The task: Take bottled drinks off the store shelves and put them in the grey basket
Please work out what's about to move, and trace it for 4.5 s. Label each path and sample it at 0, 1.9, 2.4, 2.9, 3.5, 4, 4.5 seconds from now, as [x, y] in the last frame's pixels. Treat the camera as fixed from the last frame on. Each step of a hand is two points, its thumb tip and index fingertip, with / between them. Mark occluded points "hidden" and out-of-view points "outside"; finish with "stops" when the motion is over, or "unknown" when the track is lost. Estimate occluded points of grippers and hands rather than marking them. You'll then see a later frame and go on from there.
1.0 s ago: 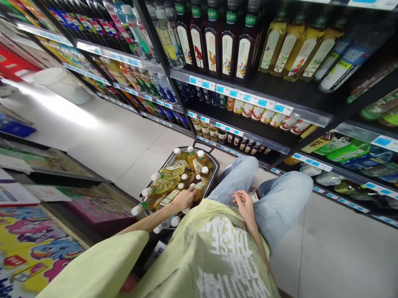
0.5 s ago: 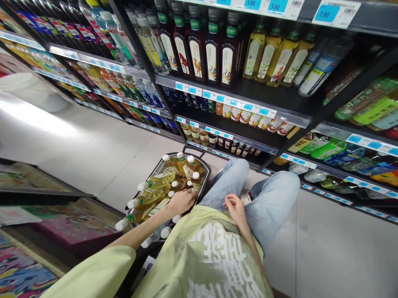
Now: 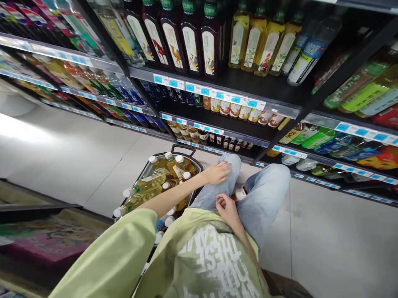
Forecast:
dark tea bottle with white cap: hidden hidden hidden hidden [234, 177] [228, 202] [219, 190]
right hand: [217, 203]/[215, 199] [204, 204]/[203, 204] [205, 203]/[204, 203] unknown

